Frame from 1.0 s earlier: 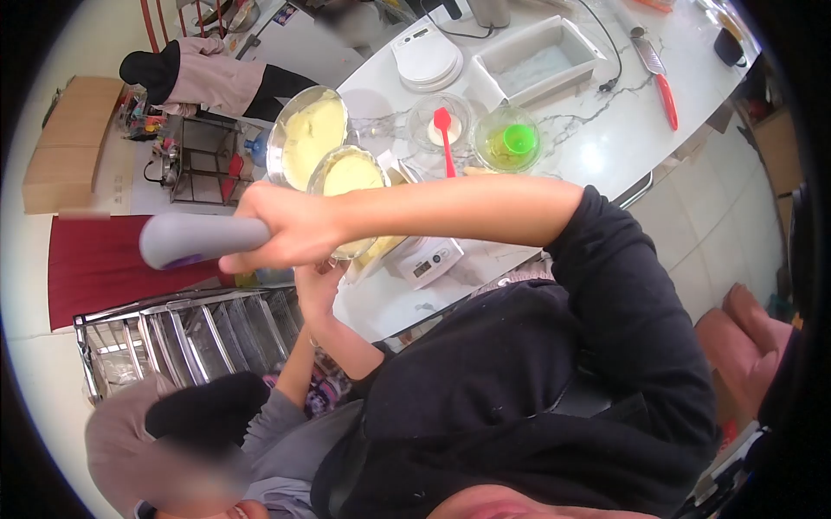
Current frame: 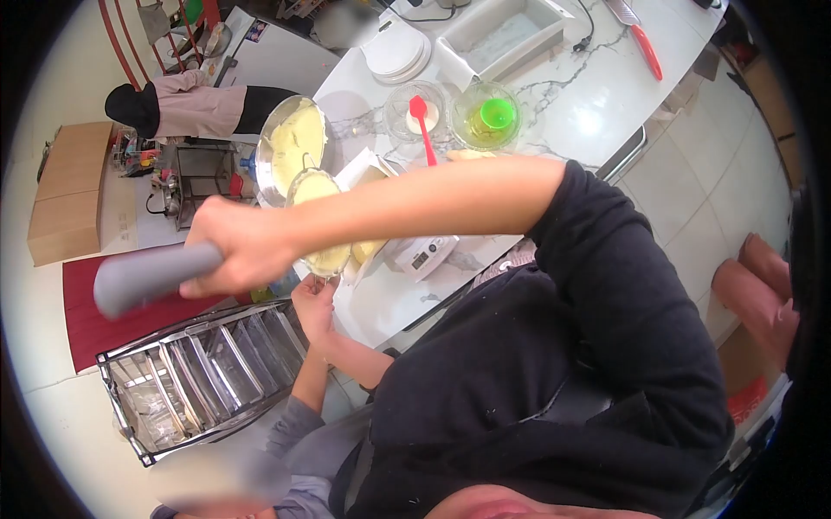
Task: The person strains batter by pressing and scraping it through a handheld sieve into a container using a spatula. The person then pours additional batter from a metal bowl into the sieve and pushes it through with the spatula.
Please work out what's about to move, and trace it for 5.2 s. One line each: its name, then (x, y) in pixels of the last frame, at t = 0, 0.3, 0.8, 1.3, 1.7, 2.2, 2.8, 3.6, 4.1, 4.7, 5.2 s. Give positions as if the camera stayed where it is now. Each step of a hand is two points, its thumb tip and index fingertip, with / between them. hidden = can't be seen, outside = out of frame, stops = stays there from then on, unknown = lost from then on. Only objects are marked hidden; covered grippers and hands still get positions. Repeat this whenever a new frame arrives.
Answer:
purple spatula with gray handle: (195, 263) (207, 249) (186, 215) (221, 283) (226, 265) (207, 209) (222, 230) (207, 211) (188, 204) (218, 210) (196, 204)
metal handheld sieve: (319, 221) (326, 226) (332, 220) (327, 213) (339, 212) (338, 219) (337, 214) (326, 223) (338, 228) (330, 231) (329, 226)
right hand: (196, 287)/(229, 272) (209, 274)/(238, 261) (188, 241)/(218, 233) (218, 301)/(241, 285) (221, 288)/(251, 274) (196, 236)/(227, 238) (213, 244)/(239, 245) (207, 237)/(236, 227) (188, 228)/(222, 221) (223, 221)/(241, 214) (192, 256)/(232, 230)

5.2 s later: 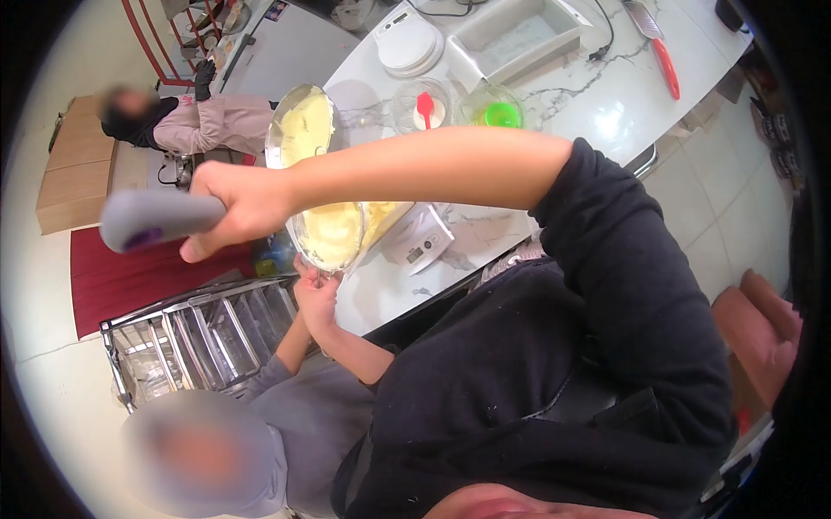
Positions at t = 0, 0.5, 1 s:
purple spatula with gray handle: (195, 213) (205, 207) (235, 170)
right hand: (190, 259)/(226, 235) (199, 237)/(227, 222) (198, 165)/(239, 155)

